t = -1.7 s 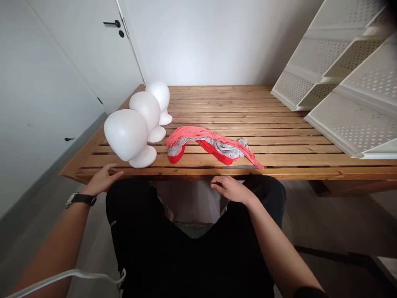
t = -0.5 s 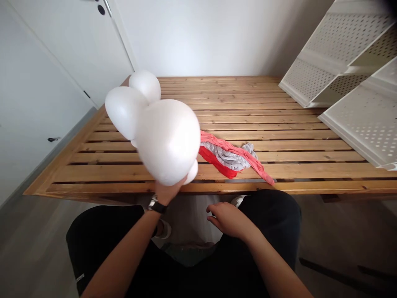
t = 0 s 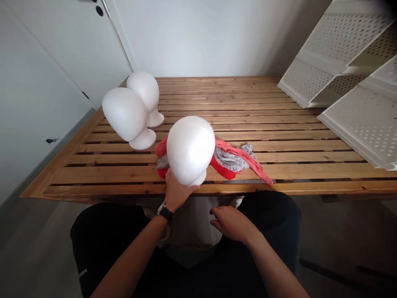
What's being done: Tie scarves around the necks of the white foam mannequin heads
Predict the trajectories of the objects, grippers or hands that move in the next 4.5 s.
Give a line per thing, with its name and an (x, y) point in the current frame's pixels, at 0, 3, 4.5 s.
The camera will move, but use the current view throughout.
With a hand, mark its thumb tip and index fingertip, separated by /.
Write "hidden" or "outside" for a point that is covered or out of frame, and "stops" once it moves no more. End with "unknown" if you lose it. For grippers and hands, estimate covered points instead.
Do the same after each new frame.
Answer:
white foam mannequin head: (190, 151) (177, 163) (177, 163)
coral pink scarf: (230, 148) (225, 73) (174, 194)
right hand: (212, 222)/(213, 219) (301, 116)/(272, 132) (178, 206)/(180, 188)

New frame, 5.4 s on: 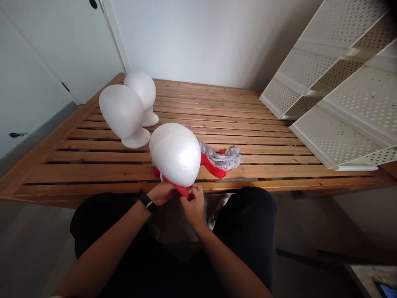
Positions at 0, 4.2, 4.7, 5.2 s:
white foam mannequin head: (176, 156) (229, 135) (212, 150) (211, 173)
coral pink scarf: (181, 190) (205, 169) (197, 190) (186, 199)
left hand: (186, 188)/(187, 187) (192, 209)/(189, 217) (179, 191)/(194, 183) (177, 190)/(192, 189)
right hand: (184, 197)/(186, 199) (210, 158)/(211, 148) unknown

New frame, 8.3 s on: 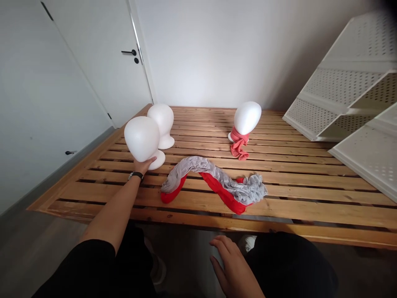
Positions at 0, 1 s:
right hand: (214, 263)/(206, 243) (213, 266)/(206, 259)

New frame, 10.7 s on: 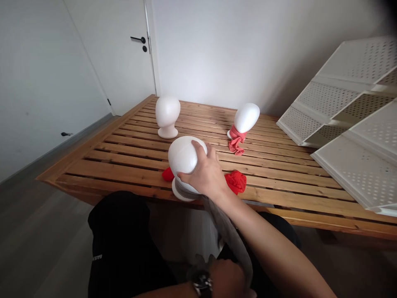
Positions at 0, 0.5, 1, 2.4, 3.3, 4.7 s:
white foam mannequin head: (187, 164) (188, 166) (195, 168) hidden (252, 131) (253, 132)
gray patterned scarf: hidden hidden (186, 195) hidden (227, 145) (227, 145)
right hand: (180, 174)/(192, 141) (198, 174)/(213, 144) (188, 193)/(193, 183) unknown

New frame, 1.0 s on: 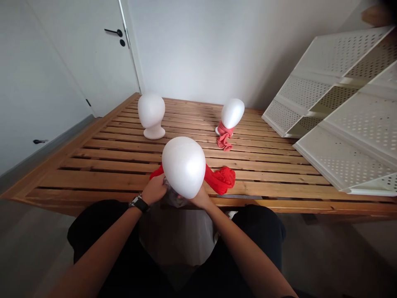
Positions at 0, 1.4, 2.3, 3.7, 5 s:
white foam mannequin head: (184, 169) hidden (239, 127) stops
white foam mannequin head: (151, 114) (151, 114) (151, 114) (151, 112) (182, 159)
gray patterned scarf: (176, 198) hidden (215, 143) stops
left hand: (164, 185)/(173, 179) (200, 158)/(201, 151) (176, 187)/(179, 184) (157, 130)/(148, 124) (195, 185)/(185, 174)

